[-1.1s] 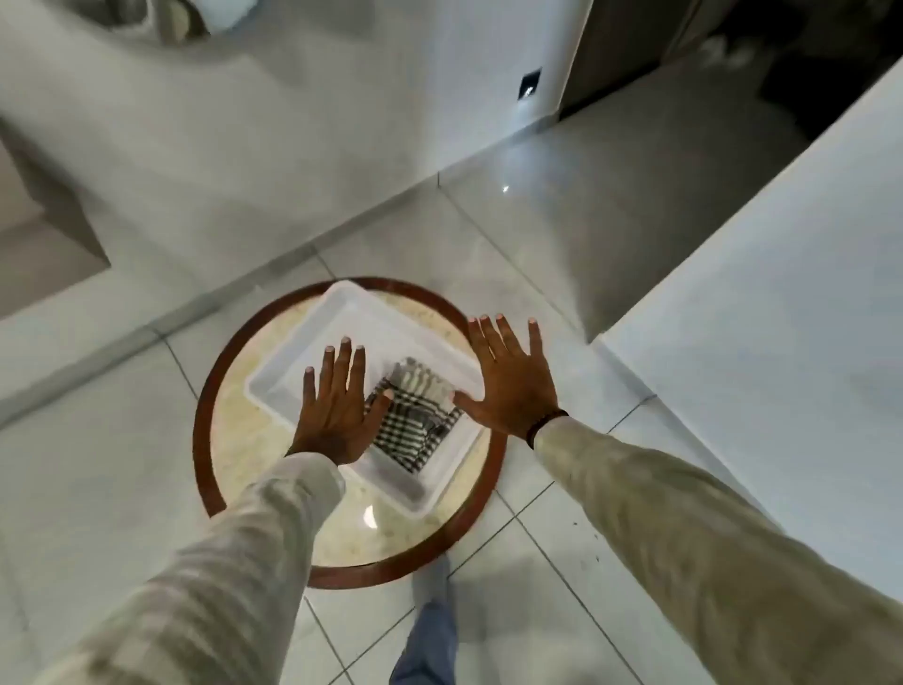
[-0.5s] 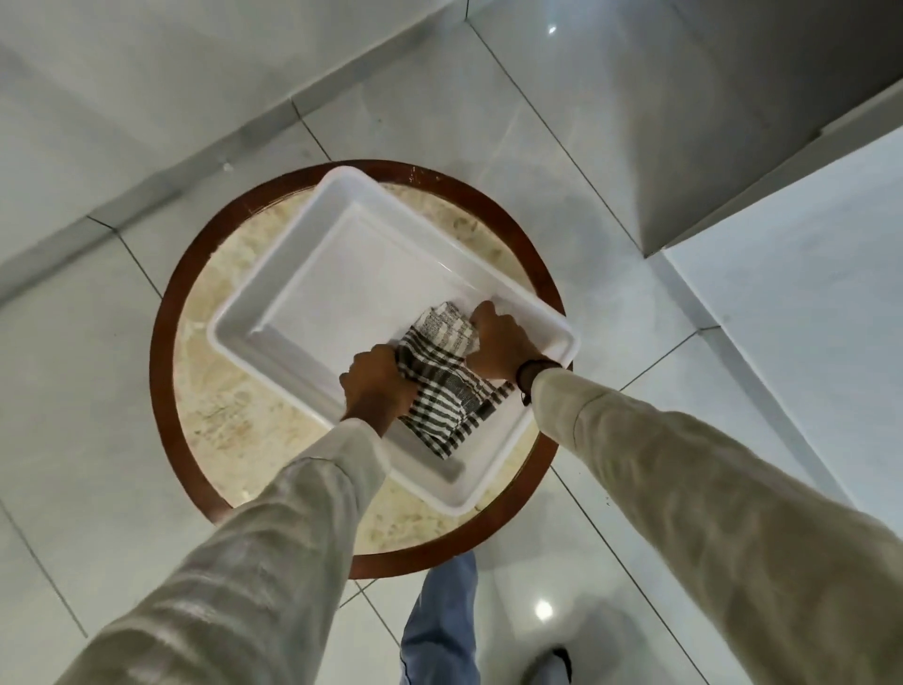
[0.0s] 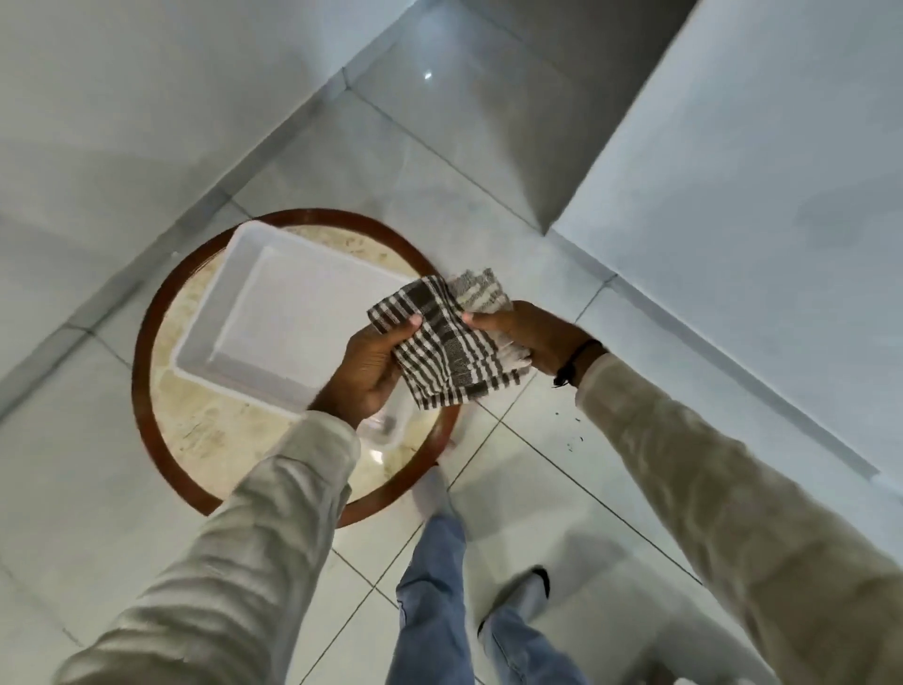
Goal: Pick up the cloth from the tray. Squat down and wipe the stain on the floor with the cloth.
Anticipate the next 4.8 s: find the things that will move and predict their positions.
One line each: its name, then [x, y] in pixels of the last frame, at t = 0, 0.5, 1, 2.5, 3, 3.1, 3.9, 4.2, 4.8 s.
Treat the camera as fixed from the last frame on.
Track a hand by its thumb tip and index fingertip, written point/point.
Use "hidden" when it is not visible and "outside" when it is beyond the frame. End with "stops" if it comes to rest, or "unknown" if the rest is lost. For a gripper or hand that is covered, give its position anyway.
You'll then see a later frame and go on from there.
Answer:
black and white checked cloth: [449, 339] [618, 481] [579, 473] [594, 440] [578, 422] [559, 429] [558, 433] [585, 438] [586, 446]
left hand: [418, 325]/[424, 314] [609, 457]/[604, 450] [587, 442]/[590, 453] [522, 419]/[521, 398] stops
right hand: [467, 320]/[470, 338] [647, 488]/[635, 472] [583, 460]/[577, 462] [579, 444]/[592, 427] [566, 426]/[574, 408] [547, 437]/[550, 418] [547, 439]/[551, 420] [576, 443]/[584, 425] [574, 446]/[589, 432]

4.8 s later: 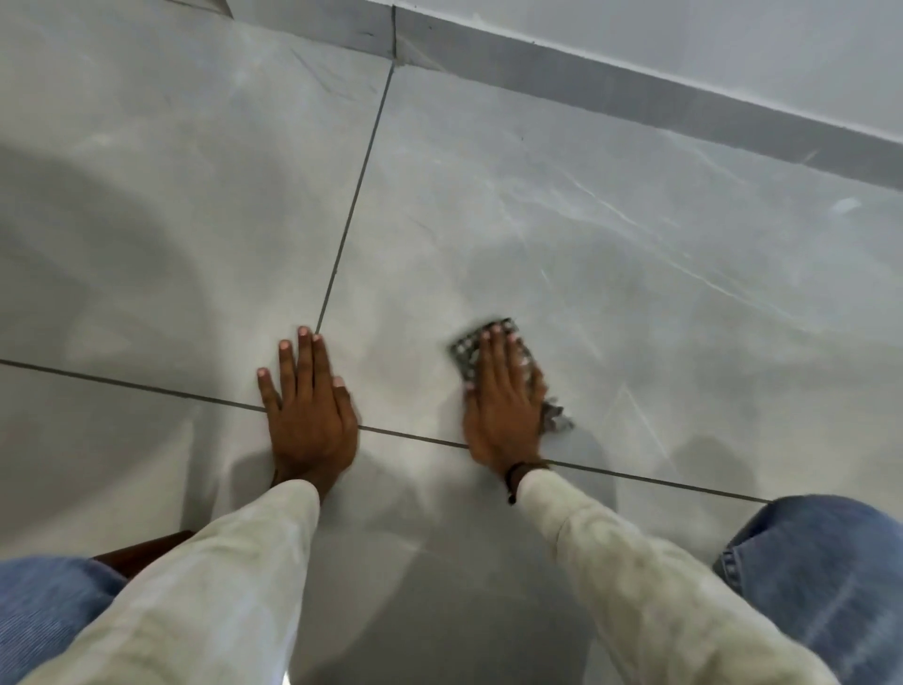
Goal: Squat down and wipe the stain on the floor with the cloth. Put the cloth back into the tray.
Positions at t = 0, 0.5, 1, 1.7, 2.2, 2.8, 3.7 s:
black and white checked cloth: [501, 370] [525, 294] [535, 368] [444, 393] [498, 374] [512, 369] hidden
left hand: [330, 383]/[305, 339] [330, 382]/[306, 338] [328, 382]/[305, 338] [342, 384]/[328, 357] [447, 369]/[421, 378] [457, 389]/[449, 373] unknown
right hand: [475, 383]/[492, 338] [505, 304]/[515, 263] [514, 385]/[524, 341] [448, 395]/[465, 367] [546, 355]/[537, 387] [549, 370]/[553, 359] unknown

